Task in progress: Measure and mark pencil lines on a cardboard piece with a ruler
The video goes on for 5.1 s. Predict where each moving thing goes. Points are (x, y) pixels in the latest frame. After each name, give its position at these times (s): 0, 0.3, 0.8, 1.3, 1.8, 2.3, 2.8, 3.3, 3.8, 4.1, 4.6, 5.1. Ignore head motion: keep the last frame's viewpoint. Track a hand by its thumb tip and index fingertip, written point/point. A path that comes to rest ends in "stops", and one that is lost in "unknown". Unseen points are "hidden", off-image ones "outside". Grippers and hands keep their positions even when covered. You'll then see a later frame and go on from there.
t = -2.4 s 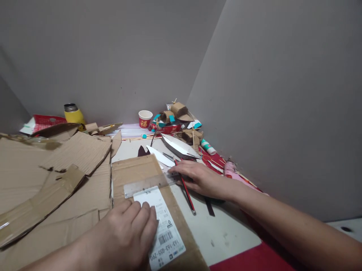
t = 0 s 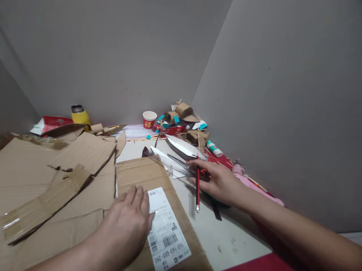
clear plastic ruler: (173, 164) (169, 181) (161, 198) (160, 195) (158, 193) stops
red pencil: (198, 186) (202, 210) (196, 227) (194, 230) (201, 223) (219, 205) (214, 199) (216, 194) (221, 189) (215, 185) (213, 186) (211, 186)
left hand: (148, 211)/(148, 193) (149, 205)/(149, 189) (159, 195)/(151, 173) (161, 196)/(154, 170) (157, 194)/(153, 171) (158, 194)/(154, 171) (158, 194)/(154, 172) (158, 194)/(154, 171) (159, 194)/(158, 172) stops
right hand: (190, 178)/(186, 168) (189, 199)/(185, 184) (176, 221)/(170, 203) (176, 218)/(169, 205) (179, 202)/(171, 194) (188, 181)/(178, 174) (185, 179)/(176, 173) (187, 178)/(177, 172) (191, 178)/(178, 175) (187, 179)/(177, 176) (184, 180)/(175, 178) (184, 180)/(175, 178)

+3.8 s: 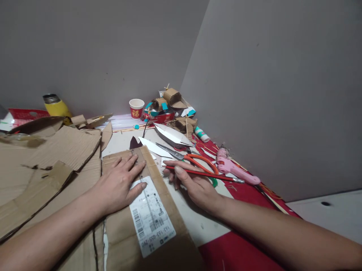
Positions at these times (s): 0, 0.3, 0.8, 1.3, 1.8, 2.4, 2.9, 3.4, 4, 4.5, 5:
clear plastic ruler: (144, 182) (144, 182) (144, 182) (143, 182) (144, 181) (144, 182) (152, 186) (144, 175) (139, 179) (138, 177) (139, 175)
red pencil: (204, 174) (199, 171) (196, 171) (195, 172) (195, 171) (195, 171) (195, 171) (207, 166) (204, 166) stops
left hand: (146, 184)/(145, 162) (146, 184)/(147, 164) (145, 184)/(146, 164) (145, 184)/(146, 164) (145, 184)/(145, 162) (146, 185)/(145, 163) (152, 198)/(144, 169) (155, 207)/(134, 183) (157, 223)/(139, 184) (163, 228)/(144, 185) (164, 221)/(144, 179)
right hand: (176, 166)/(164, 163) (172, 167)/(163, 165) (169, 169)/(161, 167) (169, 168)/(161, 167) (168, 168)/(161, 167) (168, 168)/(161, 166) (169, 168)/(162, 167) (180, 157)/(171, 156) (176, 159)/(169, 159) stops

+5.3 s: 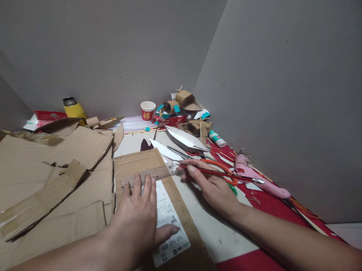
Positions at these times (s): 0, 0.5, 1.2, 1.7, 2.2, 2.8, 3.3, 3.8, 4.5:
red pencil: (219, 173) (220, 174) (211, 150) (180, 147) (175, 149) stops
right hand: (189, 165)/(180, 164) (188, 166)/(180, 165) (180, 153)/(176, 155) (160, 160)/(162, 163) (158, 162)/(161, 166) stops

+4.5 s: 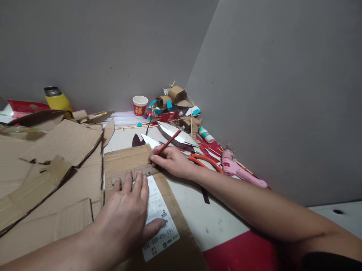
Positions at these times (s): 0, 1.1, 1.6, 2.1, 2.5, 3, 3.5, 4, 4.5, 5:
clear plastic ruler: hidden (140, 173) (151, 195) (152, 202) (152, 191) (153, 180) (144, 165) (144, 165) (140, 168) (142, 169)
red pencil: (166, 145) (187, 182) (215, 209) (217, 213) (213, 212) (212, 206) (195, 176) (194, 176) (189, 176) (189, 177)
right hand: (150, 157)/(152, 163) (168, 171)/(160, 161) (189, 193)/(178, 180) (190, 197)/(180, 183) (187, 193)/(178, 179) (186, 185)/(178, 173) (177, 166)/(170, 157) (176, 166)/(170, 157) (169, 167)/(162, 160) (171, 165)/(162, 158)

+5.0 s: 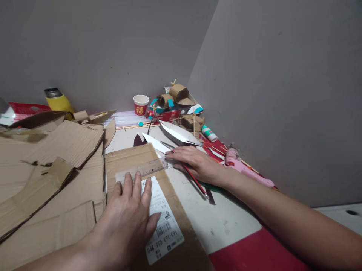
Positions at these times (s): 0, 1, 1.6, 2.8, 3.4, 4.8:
clear plastic ruler: (145, 169) (144, 171) (144, 172) (140, 178) (138, 180) (139, 182)
red pencil: (193, 178) (194, 181) (195, 183) (133, 146) (131, 148) (131, 151)
right hand: (174, 166)/(165, 158) (174, 167)/(164, 161) (174, 168)/(164, 161) (110, 165)/(119, 167) (111, 171)/(117, 175) (111, 170)/(115, 174)

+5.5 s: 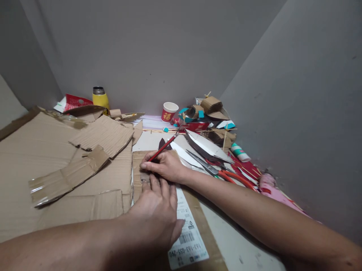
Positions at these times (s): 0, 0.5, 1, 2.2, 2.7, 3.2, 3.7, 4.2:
clear plastic ruler: (163, 182) (163, 182) (163, 182) (169, 178) (187, 194) (178, 213) stops
red pencil: (162, 149) (161, 150) (162, 149) (219, 192) (272, 227) (259, 243) stops
left hand: (181, 217)/(172, 182) (181, 217)/(172, 183) (181, 218)/(172, 183) (178, 217)/(175, 190) outside outside outside/(218, 265) outside
right hand: (141, 165)/(143, 170) (140, 165)/(143, 169) (141, 165)/(143, 170) (199, 180)/(192, 166) (233, 201)/(221, 185) (221, 217)/(212, 198) stops

